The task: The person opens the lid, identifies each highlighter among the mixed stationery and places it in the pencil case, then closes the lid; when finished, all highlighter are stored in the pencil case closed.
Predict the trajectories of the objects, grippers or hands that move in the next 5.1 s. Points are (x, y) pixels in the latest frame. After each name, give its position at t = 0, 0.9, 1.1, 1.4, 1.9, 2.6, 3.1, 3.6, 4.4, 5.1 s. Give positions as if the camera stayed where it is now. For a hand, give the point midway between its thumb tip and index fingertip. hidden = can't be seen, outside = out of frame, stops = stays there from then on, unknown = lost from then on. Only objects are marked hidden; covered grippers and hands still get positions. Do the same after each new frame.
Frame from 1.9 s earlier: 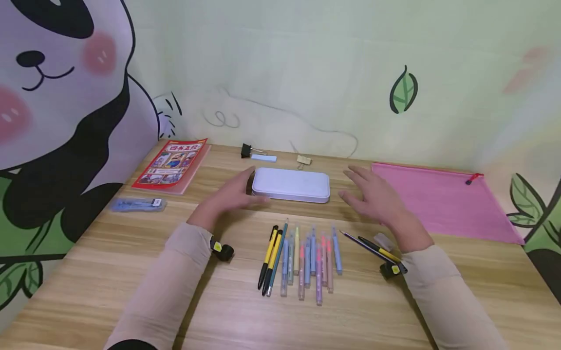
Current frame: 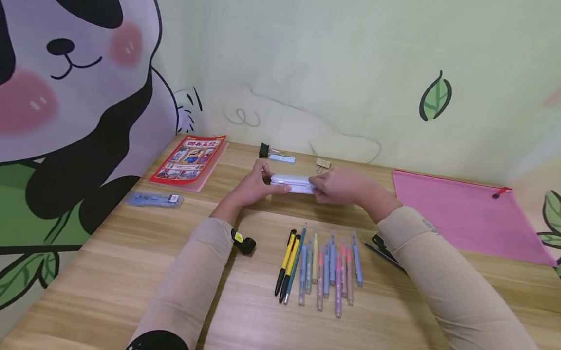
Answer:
pale lavender pencil case: (300, 185) (302, 183) (312, 187) (310, 181) stops
blue highlighter: (303, 275) (303, 275) (303, 275) (303, 275) (303, 275) (303, 275) (298, 274) (296, 271) (316, 195) (302, 173)
right hand: (310, 189) (314, 186) (319, 175) (317, 158) (296, 217) (299, 248) (300, 248) (300, 247) (326, 183) (313, 168)

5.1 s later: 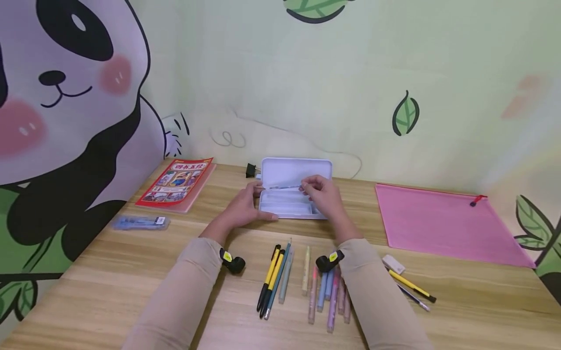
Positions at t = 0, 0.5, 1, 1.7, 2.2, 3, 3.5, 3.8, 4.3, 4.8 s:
right hand: (298, 182) (296, 191) (296, 193) (299, 192) (298, 184) (289, 235) (289, 249) (293, 252) (293, 258) (294, 257)

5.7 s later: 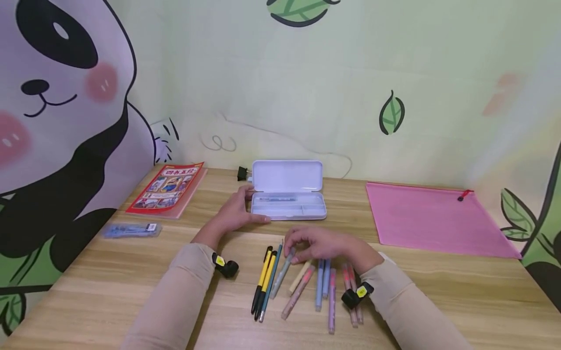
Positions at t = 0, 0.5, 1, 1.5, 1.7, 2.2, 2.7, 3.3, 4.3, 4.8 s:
grey-green highlighter: (283, 272) (289, 262) (286, 191) (283, 198) (282, 199) stops
right hand: (286, 254) (294, 244) (300, 188) (295, 194) stops

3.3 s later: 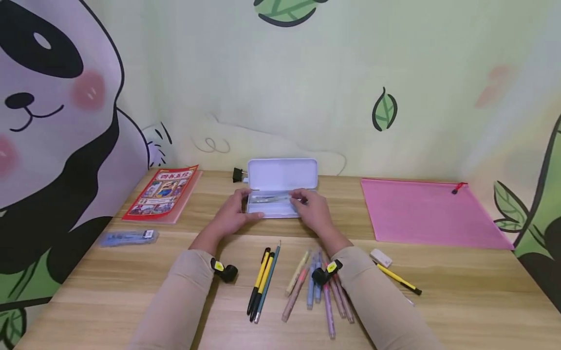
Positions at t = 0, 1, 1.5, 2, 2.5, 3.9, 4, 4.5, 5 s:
pale yellow highlighter: (297, 273) (297, 273) (297, 273) (297, 273) (297, 273) (295, 270) (292, 270) (288, 267) (289, 264)
right hand: (287, 194) (288, 196) (287, 196) (287, 195) (289, 193) (294, 251) (294, 252) (293, 252) (291, 248)

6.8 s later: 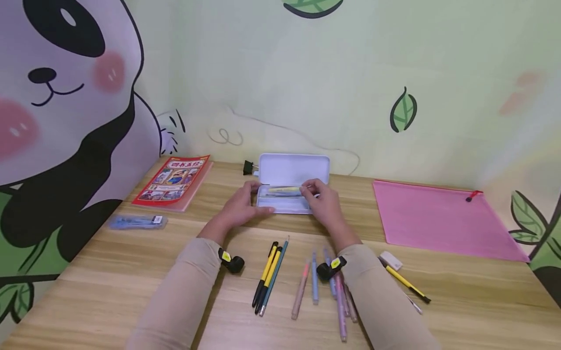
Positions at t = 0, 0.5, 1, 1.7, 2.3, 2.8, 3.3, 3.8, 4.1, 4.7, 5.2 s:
coral pink highlighter: (301, 290) (301, 290) (301, 290) (301, 290) (301, 290) (301, 290) (284, 289) (284, 293) (283, 294) (284, 256) (282, 188)
right hand: (297, 187) (298, 187) (301, 187) (299, 190) (290, 190) (283, 257) (285, 261) (288, 270) (288, 269) (294, 230) (294, 185)

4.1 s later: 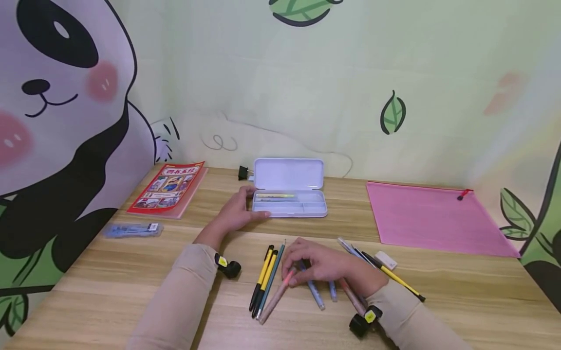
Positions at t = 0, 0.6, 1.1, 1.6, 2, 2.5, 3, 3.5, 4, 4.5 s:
coral pink highlighter: (277, 296) (278, 258) (277, 191) (279, 197) stops
right hand: (284, 272) (289, 233) (289, 188) (290, 195) (293, 196) (294, 196) (295, 196) (290, 189) (291, 246) (297, 264)

